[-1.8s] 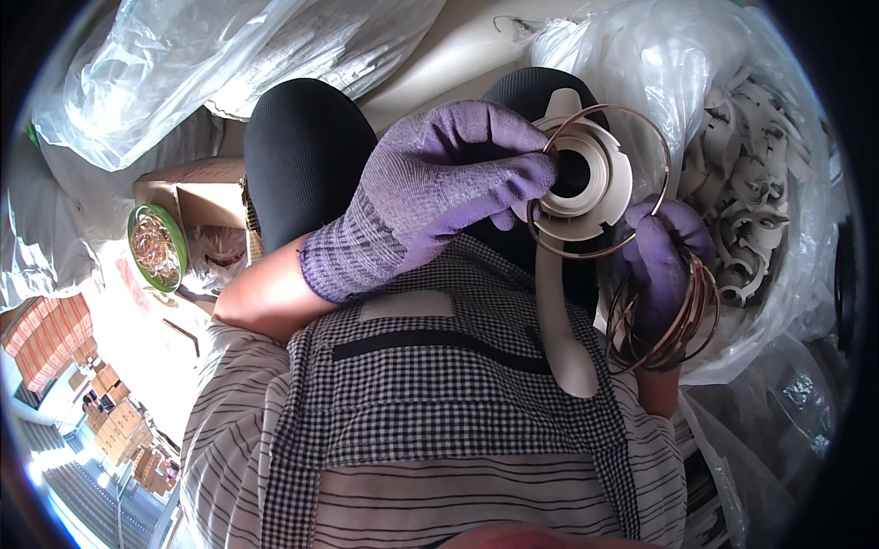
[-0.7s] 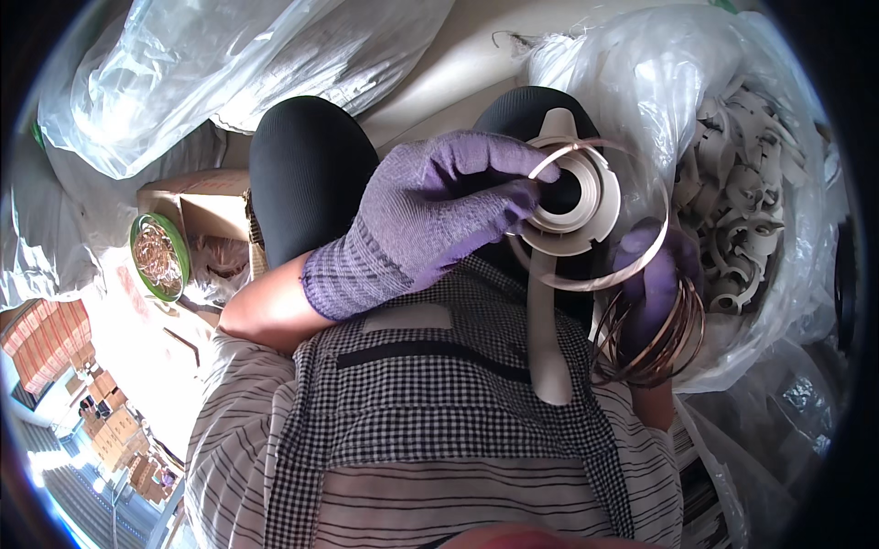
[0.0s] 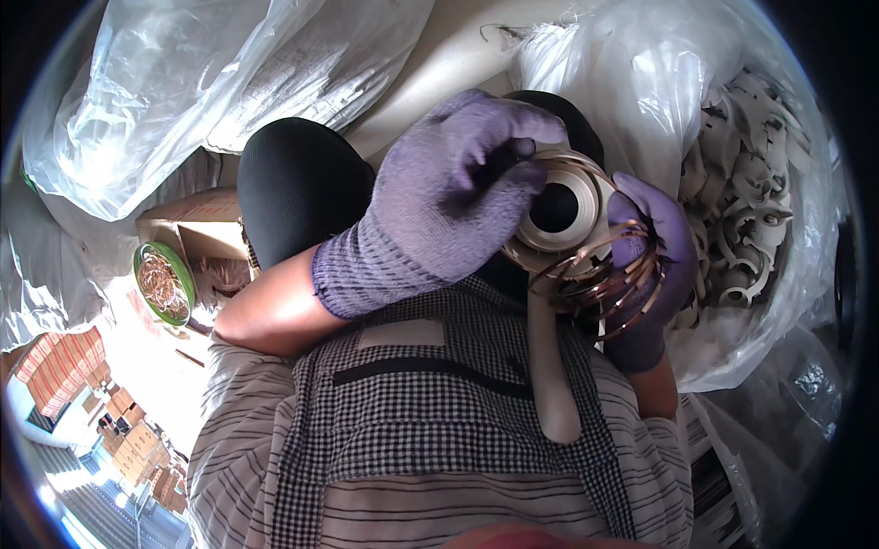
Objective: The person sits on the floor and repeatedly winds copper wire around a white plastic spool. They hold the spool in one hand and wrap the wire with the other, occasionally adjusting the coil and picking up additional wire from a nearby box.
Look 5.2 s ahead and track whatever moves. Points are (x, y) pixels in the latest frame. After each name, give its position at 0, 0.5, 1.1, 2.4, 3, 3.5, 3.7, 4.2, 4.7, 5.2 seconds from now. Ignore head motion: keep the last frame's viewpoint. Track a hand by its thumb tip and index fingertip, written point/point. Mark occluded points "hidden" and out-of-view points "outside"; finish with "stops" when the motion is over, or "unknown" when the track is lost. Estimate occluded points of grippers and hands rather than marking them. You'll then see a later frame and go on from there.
white plastic spool with handle: (555, 226) (551, 220) (544, 196) (539, 207) (550, 213) (562, 217) (561, 214) (558, 216) hidden hidden
bunch of copper rings: (604, 277) (629, 285) (627, 296) (626, 305) (613, 289) (621, 285) (618, 279) (617, 281) (672, 265) (649, 257)
left hand: (528, 165)/(545, 133) (514, 166)/(523, 141) (511, 175)/(531, 147) (512, 247)/(547, 144) (507, 266)/(541, 144) (526, 269)/(566, 136) (534, 263)/(565, 139) (548, 260)/(565, 138) unknown
right hand: (622, 219)/(618, 172) (618, 187)/(611, 168) (616, 213)/(612, 180) (575, 279)/(620, 188) (571, 274)/(600, 170) (566, 273)/(601, 161) (566, 268)/(587, 158) (596, 218)/(593, 149) (675, 183)/(639, 145) (648, 174)/(636, 149)

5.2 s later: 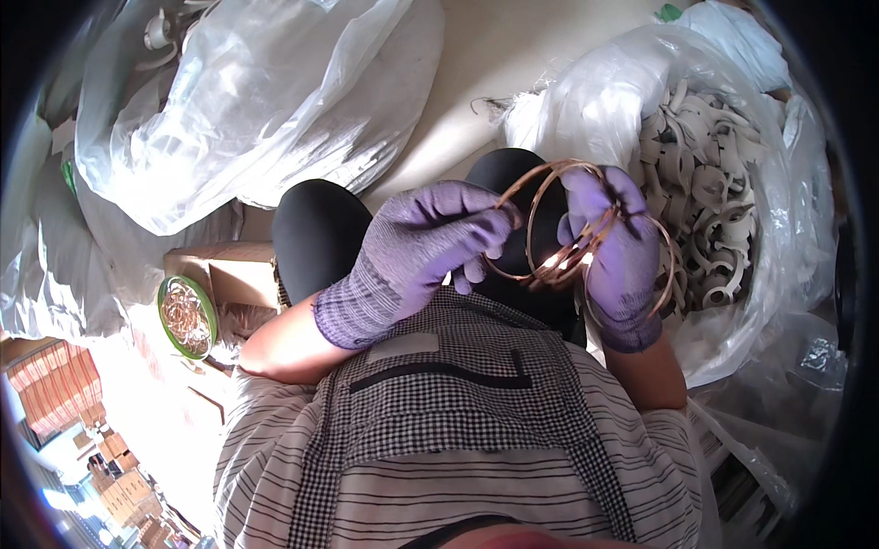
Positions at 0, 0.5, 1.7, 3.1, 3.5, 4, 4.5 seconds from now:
bunch of copper rings: (602, 244) (694, 299) (647, 135) hidden (574, 254) (618, 297) (601, 299)
single copper ring: (543, 220) (482, 242) (477, 245) (490, 254) (517, 228) (521, 238) (546, 235)
white plastic spool with handle: hidden hidden hidden (660, 162) (527, 255) (523, 237) (523, 237)
left hand: (484, 233)/(500, 212) (399, 271)/(426, 243) (440, 246)/(457, 237) (447, 258)/(470, 244) (471, 231)/(495, 233) (470, 244)/(491, 231) (492, 238)/(516, 225)
right hand: (586, 184)/(579, 172) (723, 220)/(718, 255) (655, 117)/(661, 102) (704, 130)/(689, 100) (562, 213)/(554, 191) (625, 218)/(585, 197) (591, 240)/(578, 213)

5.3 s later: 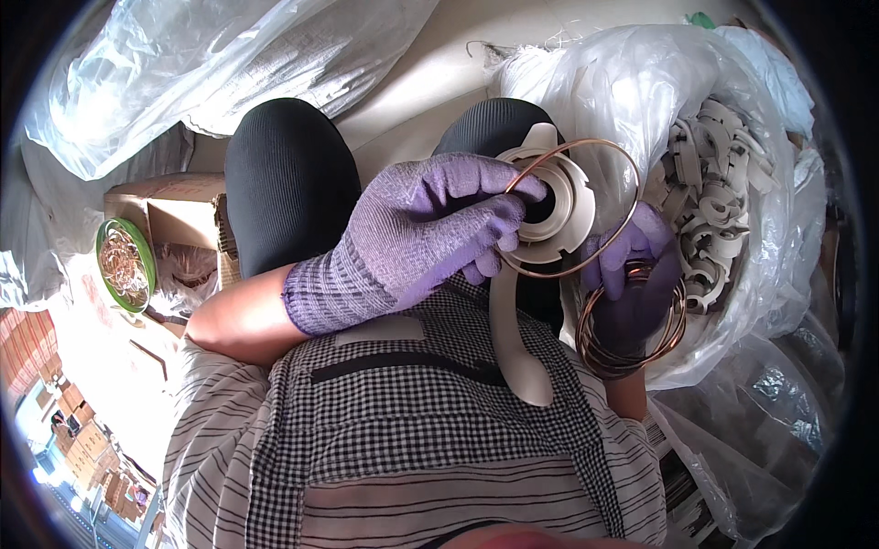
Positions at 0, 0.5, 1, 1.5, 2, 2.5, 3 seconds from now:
bunch of copper rings: (632, 318) (639, 348) (646, 348) (634, 344) (586, 259) (610, 269) (593, 273)
single copper ring: (569, 209) (582, 211) (619, 230) (558, 244) (539, 206) stops
left hand: (500, 215)/(528, 187) (522, 223)/(536, 164) (553, 248)/(571, 210) (512, 197)/(534, 157) (498, 168)/(509, 148) (486, 162)/(522, 143) (471, 170)/(523, 148)
right hand: (664, 234)/(620, 218) (599, 267)/(595, 262) (650, 242)/(643, 223) (626, 255)/(624, 220) (588, 191)/(596, 168) (589, 189)/(590, 169) (559, 228)/(583, 178)

